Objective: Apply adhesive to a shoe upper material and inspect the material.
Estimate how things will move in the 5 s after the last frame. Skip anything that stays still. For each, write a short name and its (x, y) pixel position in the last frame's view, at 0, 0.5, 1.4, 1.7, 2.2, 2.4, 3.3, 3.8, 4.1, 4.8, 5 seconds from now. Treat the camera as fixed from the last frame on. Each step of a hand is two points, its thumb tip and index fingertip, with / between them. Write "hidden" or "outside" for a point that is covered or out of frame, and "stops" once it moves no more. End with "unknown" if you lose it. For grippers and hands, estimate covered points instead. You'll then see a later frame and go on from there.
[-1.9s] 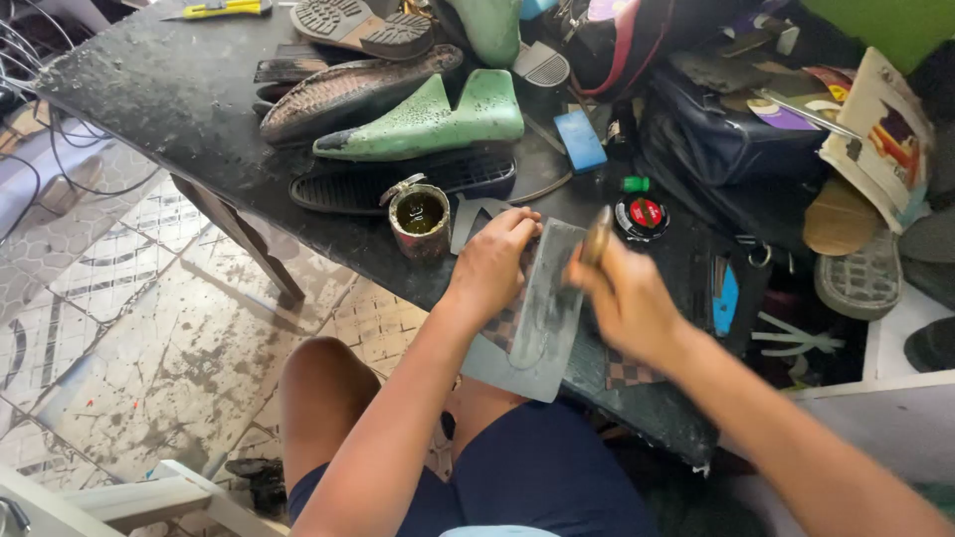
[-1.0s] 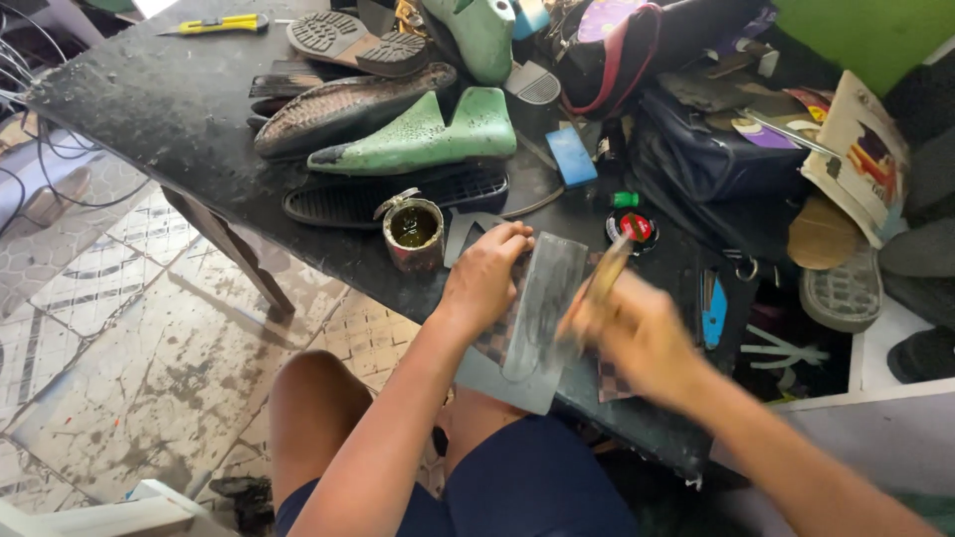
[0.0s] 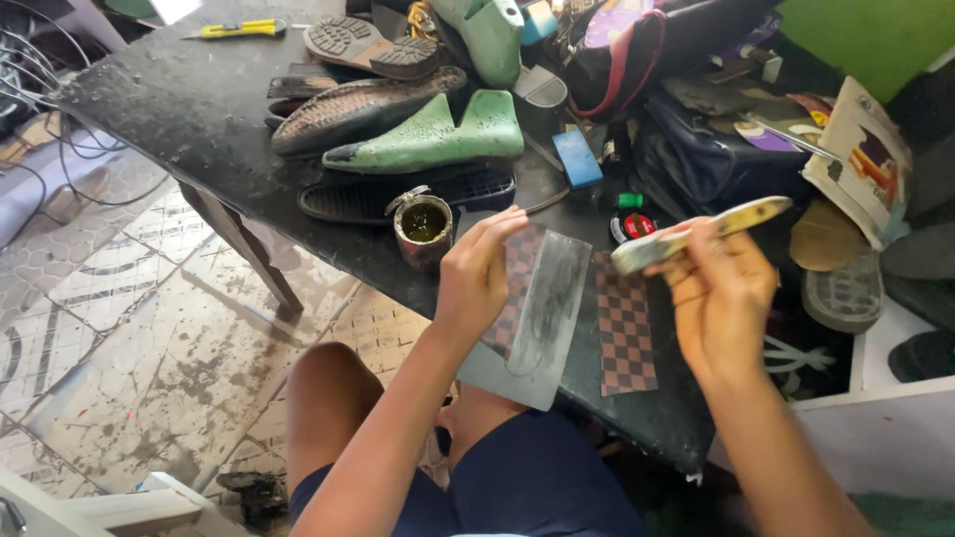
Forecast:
wooden-handled glue brush: (698, 233) (683, 231) (676, 243) (630, 212) (428, 191) (418, 208) (466, 177) (451, 158) (558, 108) outside (811, 78)
gray shoe upper sheet with checkered panel: (531, 315) (538, 307) stops
left hand: (500, 243)/(520, 217) (527, 409)/(525, 341) (557, 403)/(541, 328) (446, 288)/(356, 254) (450, 261)/(374, 228) (446, 262)/(381, 230) (452, 260)/(393, 235) (453, 260)/(388, 231) (453, 261)/(381, 233) (416, 294)/(367, 281) (421, 308)/(376, 301)
right hand: (691, 234)/(673, 236) (678, 227)/(671, 226) (674, 236)/(664, 237) (611, 219)/(617, 205) (421, 200)/(437, 188) (414, 226)/(427, 210) (452, 174)/(470, 160) (480, 141)/(473, 157) outside outside/(923, 11) (882, 65)/(856, 93)

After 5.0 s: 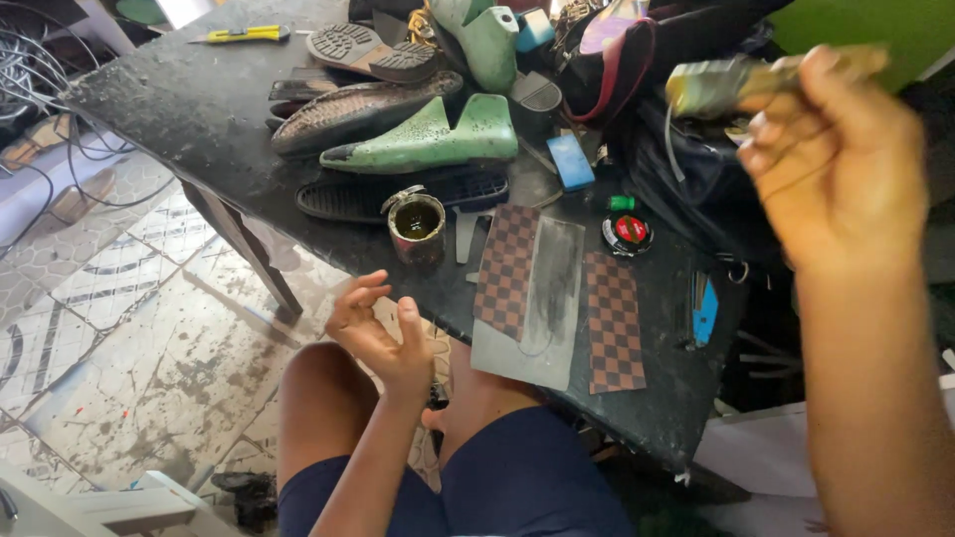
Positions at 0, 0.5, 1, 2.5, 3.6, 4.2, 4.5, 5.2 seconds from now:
wooden-handled glue brush: (768, 81) (638, 277) (621, 302) (584, 283) (577, 246) (571, 240) (536, 322) (555, 275)
left hand: (403, 300)/(359, 292) (461, 311)/(455, 289) (472, 309)/(464, 285) (514, 266)/(527, 221) stops
right hand: (832, 69)/(808, 95) (665, 269)/(649, 272) (642, 292)/(626, 297) (565, 298)/(571, 289) (558, 267)/(566, 254) (550, 262)/(559, 255) (528, 341)/(532, 325) (537, 300)/(542, 293)

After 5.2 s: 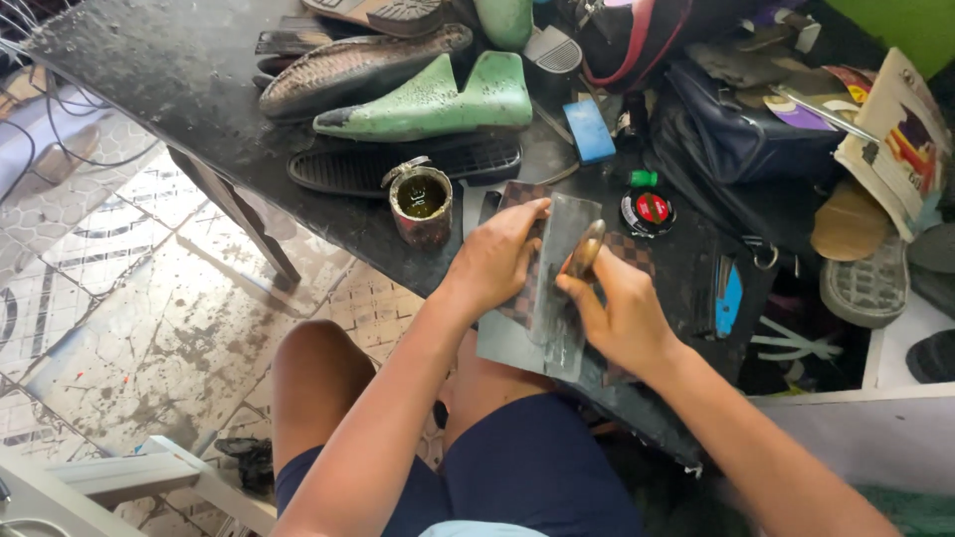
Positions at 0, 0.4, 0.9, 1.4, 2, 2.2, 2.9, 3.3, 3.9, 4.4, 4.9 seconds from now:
wooden-handled glue brush: (580, 260) (565, 298) (578, 347) (567, 363) (569, 334) (618, 252) (594, 196) (550, 359) (557, 367) (580, 207) (630, 199)
right hand: (560, 286)/(566, 278) (543, 322)/(548, 312) (561, 358)/(565, 348) (561, 372)/(562, 361) (559, 345)/(566, 336) (577, 288)/(581, 281) (570, 227)/(578, 217) (543, 386)/(547, 376) (544, 392)/(550, 383) (570, 227)/(576, 214) (595, 236)/(597, 228)

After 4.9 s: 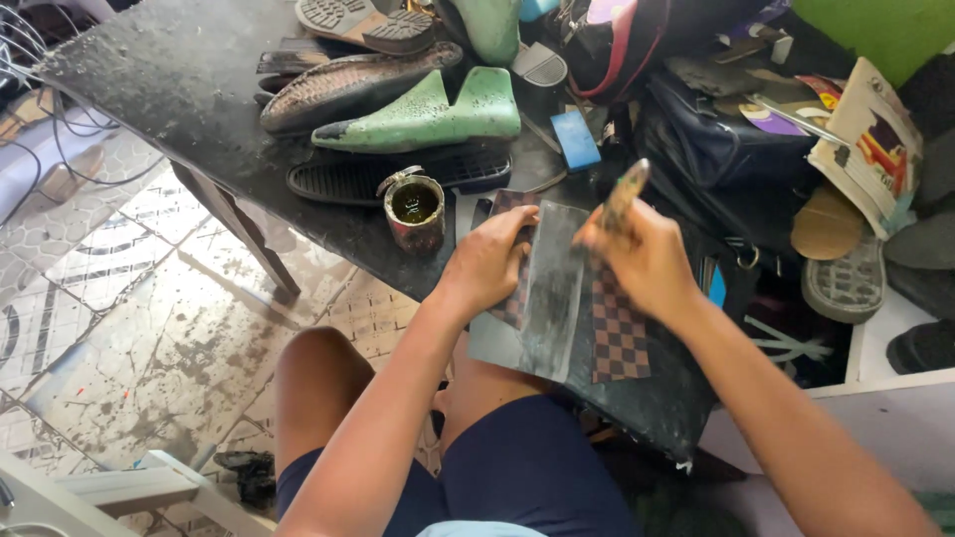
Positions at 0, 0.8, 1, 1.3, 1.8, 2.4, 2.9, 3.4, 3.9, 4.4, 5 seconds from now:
wooden-handled glue brush: (616, 204) (626, 223) (616, 226) (618, 226) (743, 234) (398, 150) (418, 131) (401, 159) hidden hidden (657, 174)
left hand: (523, 250)/(534, 210) (522, 252)/(533, 212) (520, 253)/(531, 214) (522, 254)/(533, 214) (520, 252)/(531, 212) (506, 250)/(518, 243) (515, 245)/(526, 230) (512, 241)/(521, 227) (510, 238)/(527, 211) (508, 239)/(527, 211) (499, 250)/(529, 213)
right hand: (584, 241)/(586, 234) (592, 235)/(620, 217) (582, 237)/(607, 217) (586, 240)/(609, 228) (718, 242)/(698, 249) (382, 154)/(404, 143) (404, 134)/(436, 129) (383, 157)/(409, 147) outside unknown

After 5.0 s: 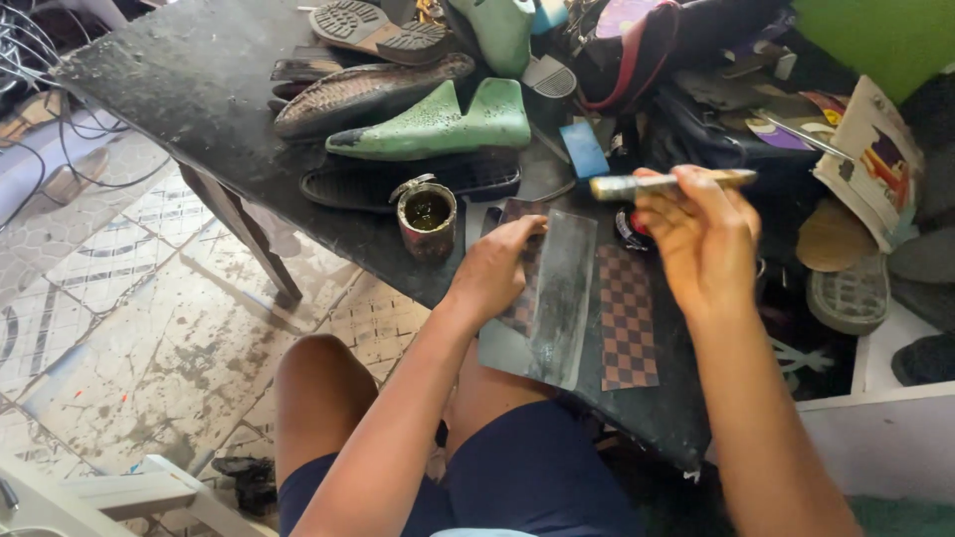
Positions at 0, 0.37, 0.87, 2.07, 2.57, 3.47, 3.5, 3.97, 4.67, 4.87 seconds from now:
wooden-handled glue brush: (671, 182) (646, 218) (625, 250) (628, 212) (638, 225) (621, 204) (619, 209) (628, 261) (601, 296) (585, 374)
right hand: (687, 173)/(671, 174) (638, 211)/(646, 204) (607, 254)/(617, 245) (624, 213)/(629, 199) (631, 229)/(635, 215) (619, 208)/(625, 194) (617, 210)/(624, 195) (614, 277)/(615, 264) (594, 309)/(599, 292) (595, 368)/(592, 346)

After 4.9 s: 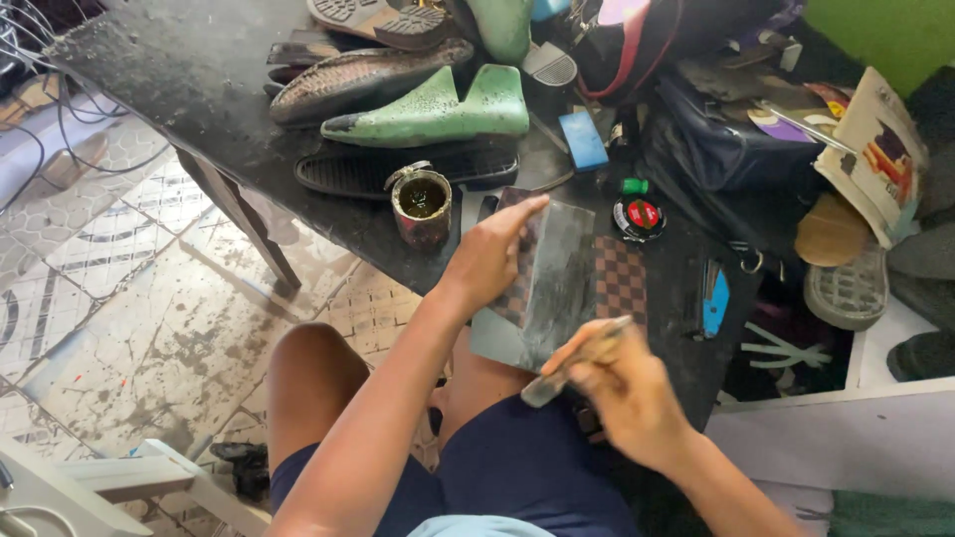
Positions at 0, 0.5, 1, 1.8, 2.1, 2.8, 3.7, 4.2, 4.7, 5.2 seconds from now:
wooden-handled glue brush: (576, 362) (720, 321) (700, 310) (616, 324) (611, 333) (585, 347) (613, 343) (636, 338) (618, 344) (595, 326)
gray shoe upper sheet with checkered panel: (533, 282) (550, 286) (549, 257) (545, 267) stops
left hand: (511, 239)/(541, 203) (467, 320)/(463, 312) (521, 317)/(518, 326) (518, 329)/(502, 351) stops
right hand: (586, 356)/(583, 334) (722, 319)/(745, 307) (705, 309)/(725, 298) (598, 320)/(619, 313) (585, 331)/(606, 322) (574, 343)/(596, 333) (597, 340)/(617, 328) (617, 339)/(636, 327) (606, 342)/(626, 330) (576, 319)/(601, 311)

